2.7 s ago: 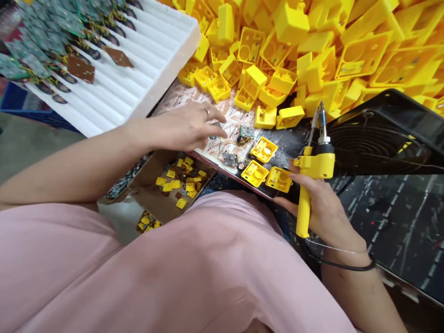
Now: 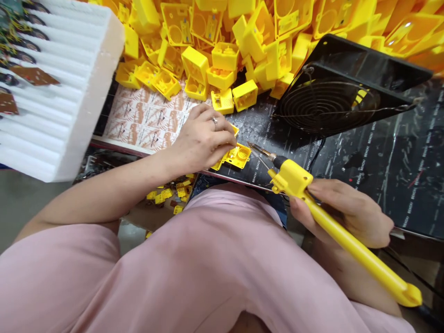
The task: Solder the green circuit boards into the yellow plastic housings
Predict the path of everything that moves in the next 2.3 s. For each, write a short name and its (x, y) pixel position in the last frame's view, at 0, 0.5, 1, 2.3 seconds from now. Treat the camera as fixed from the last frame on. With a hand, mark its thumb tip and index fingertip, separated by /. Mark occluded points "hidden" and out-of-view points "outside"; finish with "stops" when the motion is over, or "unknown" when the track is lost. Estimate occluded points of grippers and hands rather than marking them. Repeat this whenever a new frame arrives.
yellow soldering gun: (293, 180) (276, 180) hidden (282, 194)
left hand: (233, 141)/(229, 145) (232, 142)/(229, 145) (232, 141)/(228, 145) (226, 151)/(223, 154)
right hand: (286, 193)/(301, 191) (273, 193)/(281, 201) unknown

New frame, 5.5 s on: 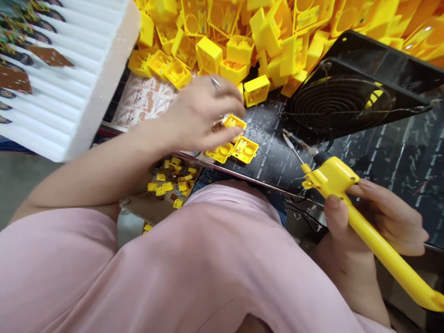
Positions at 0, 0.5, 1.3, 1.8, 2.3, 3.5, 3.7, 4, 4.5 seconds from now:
yellow soldering gun: (333, 180) (352, 178) (288, 124) (279, 117) (272, 124) (270, 124) (272, 133) (275, 123) (299, 124)
yellow plastic housing: hidden hidden (218, 137) (215, 132) (218, 148) stops
yellow plastic housing: hidden hidden (261, 139) (255, 145) (256, 153) (266, 151) (266, 153) (257, 154) (263, 152)
yellow plastic housing: hidden hidden hidden (184, 90) (188, 98) (207, 139) stops
brown-backed circuit board: (50, 56) (50, 56) (50, 56) (50, 56) (50, 56) (8, 76) (2, 79) (97, 40) (223, 150)
left hand: (242, 135)/(245, 121) (244, 142)/(257, 98) (230, 113)/(241, 104) (224, 145)/(227, 123) (199, 105)/(192, 83) (67, 66)/(87, 55) outside/(1, 4) (93, 28)/(127, 39) unknown
right hand: (318, 190)/(358, 184) (332, 198)/(394, 189) (252, 155)/(254, 137) (239, 155)/(252, 130) (241, 161)/(251, 137) (244, 160)/(249, 129) (252, 158)/(251, 137) (249, 150)/(233, 137) (242, 153)/(245, 147)

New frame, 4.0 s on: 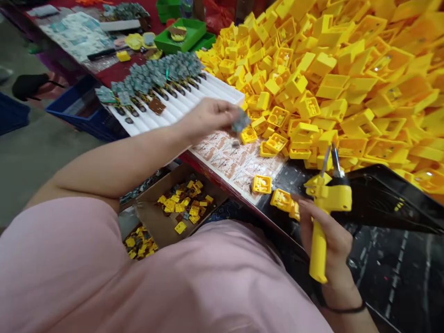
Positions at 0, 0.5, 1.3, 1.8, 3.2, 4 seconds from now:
yellow soldering gun: (331, 198) (356, 208) (278, 168) (353, 224) (326, 229) (330, 230)
yellow plastic housing: (296, 211) (302, 212) (312, 214) stops
brown-backed circuit board: (239, 120) (293, 203) hidden hidden hidden hidden
right hand: (296, 207)/(300, 196) (296, 208)/(314, 208) (259, 190)/(260, 179) (378, 263)/(391, 223) (326, 244)/(328, 252) (323, 244)/(329, 247)

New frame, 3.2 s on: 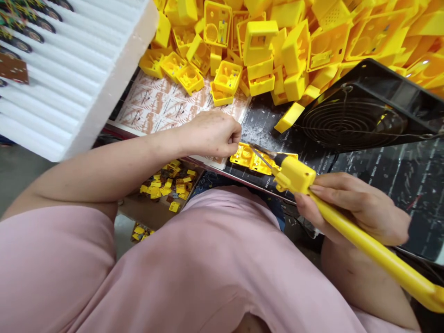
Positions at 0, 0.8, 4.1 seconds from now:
yellow soldering gun: (296, 176) (301, 175) (316, 141)
brown-backed circuit board: (12, 68) (12, 68) (186, 128)
left hand: (229, 145)/(228, 148) (229, 145)/(228, 147) (204, 128)/(222, 116)
right hand: (296, 194)/(300, 199) (294, 192)/(301, 193) (251, 179)/(263, 164)

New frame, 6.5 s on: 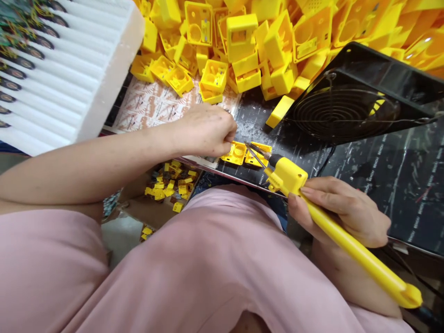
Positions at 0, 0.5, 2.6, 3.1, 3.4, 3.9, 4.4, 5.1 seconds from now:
yellow soldering gun: (289, 177) (289, 175) hidden hidden hidden (363, 149) (328, 169) (298, 185)
green circuit board: hidden hidden hidden outside (225, 147) (304, 174) hidden hidden
left hand: (223, 141)/(221, 143) (227, 140)/(227, 143) (38, 36)/(70, 58) outside (229, 131)/(226, 130) (280, 136)/(283, 132) (238, 146)/(240, 148) (247, 143)/(243, 144)
right hand: (287, 191)/(295, 199) (287, 185)/(305, 165) unknown

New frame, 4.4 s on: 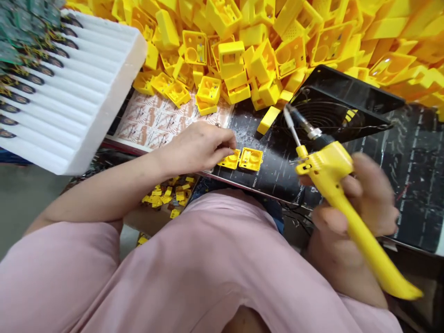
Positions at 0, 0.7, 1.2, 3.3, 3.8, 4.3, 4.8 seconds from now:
yellow soldering gun: (309, 169) (287, 186) hidden hidden (368, 186) (340, 139) (265, 96)
yellow plastic housing: (250, 159) (250, 159) (250, 159) (250, 159) (218, 156) hidden hidden
yellow plastic housing: (209, 90) (209, 90) (209, 90) (209, 90) (209, 90) (214, 86) (214, 137)
left hand: (231, 151)/(233, 153) (240, 148)/(237, 150) (240, 150)/(237, 150) (244, 155)/(236, 157) (207, 165)/(217, 155) (228, 98)/(221, 75) (214, 148)/(222, 139)

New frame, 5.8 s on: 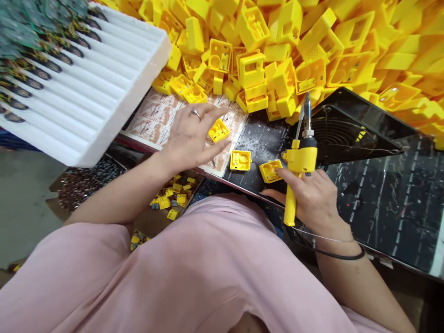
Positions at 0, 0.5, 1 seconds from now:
yellow soldering gun: (301, 160) (291, 152) (298, 152)
yellow plastic housing: (219, 131) (211, 149) hidden
left hand: (229, 145)/(230, 114) (210, 154)/(227, 137) (241, 176)/(252, 148)
right hand: (267, 186)/(274, 169) (255, 181)/(269, 162) (266, 172)/(271, 158)

